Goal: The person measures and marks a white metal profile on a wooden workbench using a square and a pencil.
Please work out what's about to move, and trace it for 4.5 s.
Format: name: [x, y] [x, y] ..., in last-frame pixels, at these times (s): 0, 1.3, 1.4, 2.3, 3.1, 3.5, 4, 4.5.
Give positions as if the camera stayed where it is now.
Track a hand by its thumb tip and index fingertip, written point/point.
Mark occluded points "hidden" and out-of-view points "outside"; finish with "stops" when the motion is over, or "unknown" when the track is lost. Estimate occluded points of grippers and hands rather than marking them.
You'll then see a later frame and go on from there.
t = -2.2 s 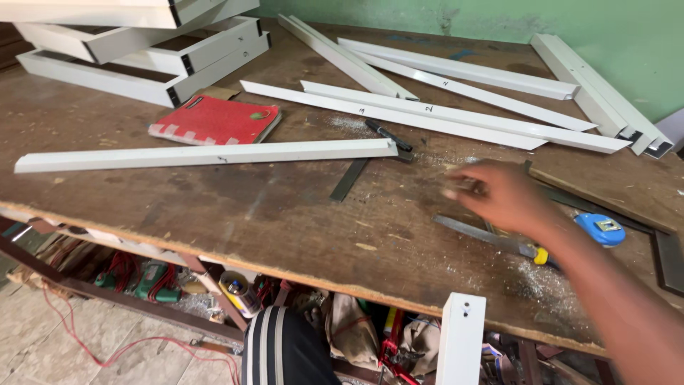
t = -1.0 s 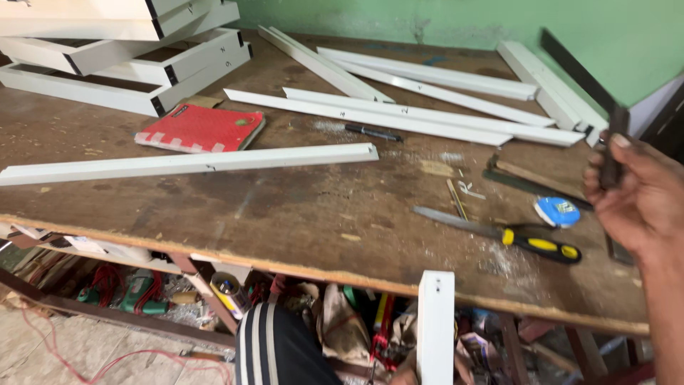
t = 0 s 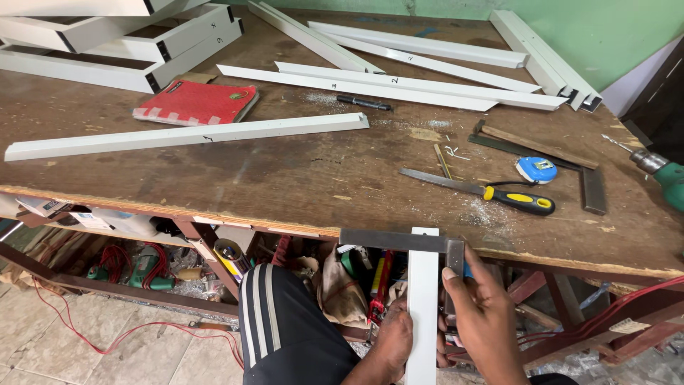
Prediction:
white metal profile with drilled holes: [422, 310] [423, 313] [422, 313] [424, 312] [424, 303] [423, 305] [423, 273] [420, 268]
left hand: [415, 298]/[439, 310] [411, 291]/[438, 311] [411, 291]/[438, 311] [406, 294]/[414, 277] [423, 309]/[418, 284] [423, 316]/[392, 271] [448, 316]/[443, 250] [445, 315]/[440, 242]
right hand: [448, 276]/[460, 246] [441, 265]/[451, 233] [441, 264]/[449, 232] [440, 265]/[445, 239] [440, 261]/[448, 233] [439, 261]/[447, 234] [448, 263]/[449, 232] [453, 259]/[449, 230]

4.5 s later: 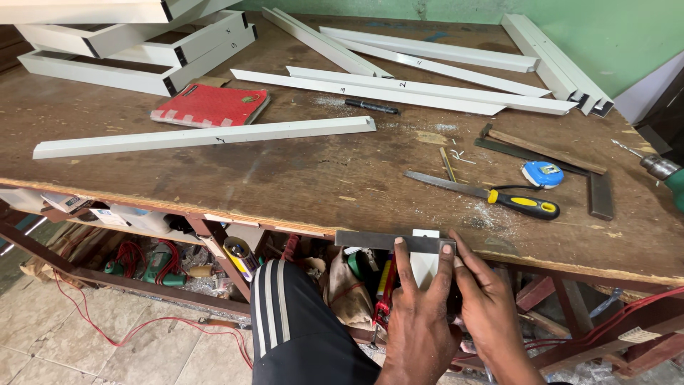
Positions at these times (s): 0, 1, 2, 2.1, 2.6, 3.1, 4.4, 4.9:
small steel try square: [420, 245] [418, 249] [415, 249] [415, 249] [416, 250] [422, 261] [424, 255] [425, 253]
yellow and grey pencil: [447, 165] [495, 140] [458, 231] [463, 229] [479, 237] [531, 282] [486, 287] [487, 284]
white metal profile with drilled holes: [424, 273] [421, 274] [420, 274] [419, 274] [420, 276] [420, 287] [421, 305] [421, 323]
left hand: [449, 321]/[444, 248] [439, 313]/[444, 251] [438, 310]/[442, 254] [437, 313]/[442, 255] [435, 312]/[443, 256] [449, 332]/[447, 265] [423, 316]/[422, 288] [433, 297]/[425, 280]
right hand: [457, 265]/[454, 236] [485, 146]/[483, 148] [442, 243]/[432, 235] [446, 243]/[436, 235] [466, 251]/[454, 241] [498, 263]/[488, 245] [454, 281]/[463, 262] [453, 277]/[462, 262]

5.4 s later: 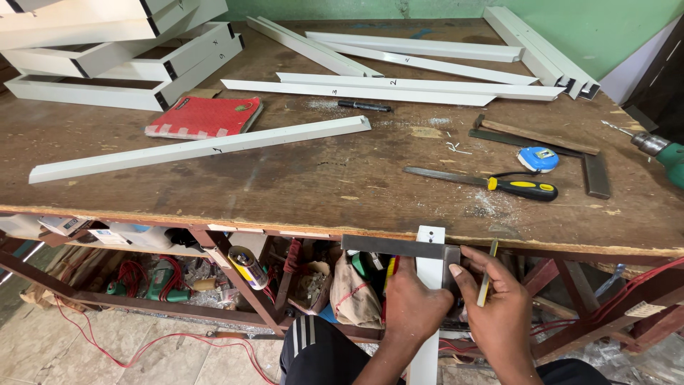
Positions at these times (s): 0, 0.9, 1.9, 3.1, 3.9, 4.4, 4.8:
small steel try square: [426, 250] [427, 251] [426, 252] [426, 250] [427, 251] [426, 249] [448, 270]
yellow and grey pencil: [486, 274] [488, 271] [488, 272] [480, 235] [473, 238] [514, 243] [498, 287]
left hand: [441, 283]/[423, 253] [439, 281]/[433, 261] [403, 245]/[398, 237] [402, 245]/[396, 237] [404, 245]/[400, 237] [403, 246]/[397, 235] [412, 276]/[420, 269]
right hand: [455, 272]/[464, 251] [454, 270]/[464, 248] [453, 270]/[463, 250] [462, 239]/[450, 230] [461, 248]/[449, 237] [490, 242]/[480, 224] [469, 296]/[475, 271]

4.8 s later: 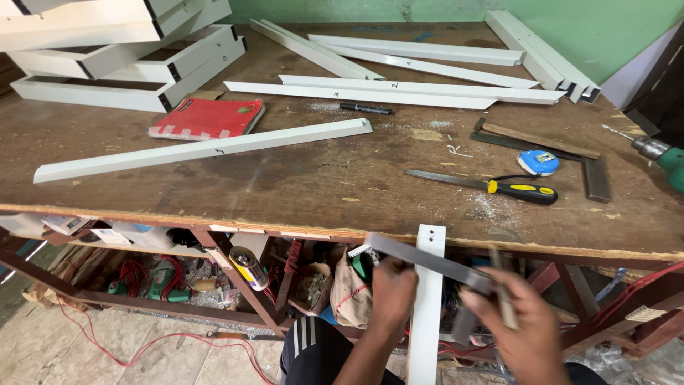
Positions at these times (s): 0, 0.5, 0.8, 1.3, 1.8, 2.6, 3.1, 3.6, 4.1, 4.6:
small steel try square: [451, 271] [519, 313] [484, 350] [429, 343] [419, 286] [429, 241] stops
yellow and grey pencil: [501, 289] [577, 346] [528, 334] [485, 340] [457, 336] [444, 306] [446, 312] stops
left hand: [415, 277]/[422, 269] [456, 361]/[444, 334] [467, 376]/[462, 363] [386, 349]/[402, 345] [388, 256]/[397, 250] [408, 213]/[413, 206] stops
right hand: [472, 297]/[479, 272] [535, 357]/[547, 341] [494, 363]/[514, 350] [444, 365]/[455, 337] [422, 356]/[435, 315] [414, 322]/[427, 285] [414, 322]/[430, 291] stops

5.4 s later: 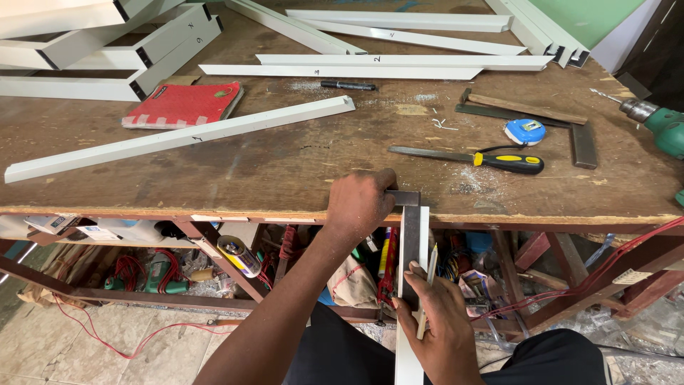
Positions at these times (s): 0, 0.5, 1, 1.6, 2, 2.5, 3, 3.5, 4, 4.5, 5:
small steel try square: [411, 221] [410, 222] [407, 220] [408, 220] [408, 222] [407, 222] [406, 221] [397, 202] [423, 192] [451, 204] [411, 212]
yellow and grey pencil: [427, 291] [426, 291] [426, 293] [455, 284] [440, 266] [441, 260] [440, 267] [407, 170] [449, 183] [488, 161] [467, 179]
left hand: [386, 195]/[389, 187] [382, 273]/[390, 265] [411, 270]/[417, 258] [405, 277]/[412, 259] [403, 278]/[410, 258] [404, 279]/[412, 258] [404, 276]/[410, 258] [406, 277]/[410, 264] [399, 275]/[407, 259] [395, 269]/[414, 258] [415, 283]/[416, 258]
right hand: [397, 304]/[409, 271] [399, 309]/[409, 274] [396, 313]/[411, 276] [444, 298]/[433, 268] [436, 273]/[435, 245] [436, 271]/[432, 246] [435, 277]/[431, 253] [382, 216]/[392, 178] [418, 186]/[418, 169] [501, 193]/[498, 186] [456, 197]/[452, 180]

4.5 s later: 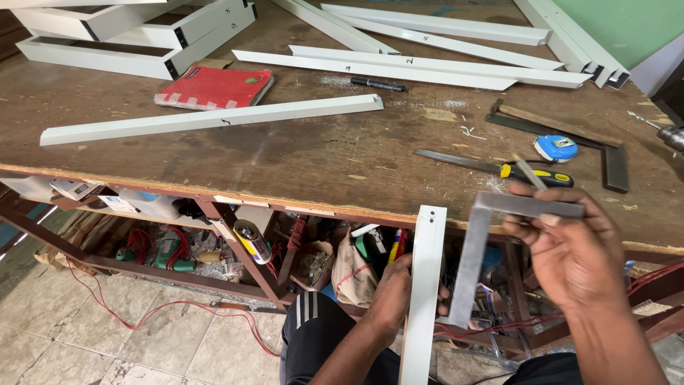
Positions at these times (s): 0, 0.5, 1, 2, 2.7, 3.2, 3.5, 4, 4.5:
small steel try square: [487, 218] [441, 221] [444, 226] stops
yellow and grey pencil: [533, 179] [505, 194] [496, 195] stops
white metal profile with drilled holes: [422, 298] [426, 302] [425, 306] [425, 315] [427, 323] stops
left hand: [418, 276]/[437, 268] [437, 293]/[440, 268] [434, 293]/[440, 271] [444, 293]/[440, 277] [455, 293]/[440, 270] [456, 293]/[440, 273] [456, 293]/[441, 273] [439, 296]/[437, 265] [431, 298]/[437, 270]
right hand: [543, 213]/[541, 205] [490, 211]/[489, 193] [475, 221]/[476, 198] stops

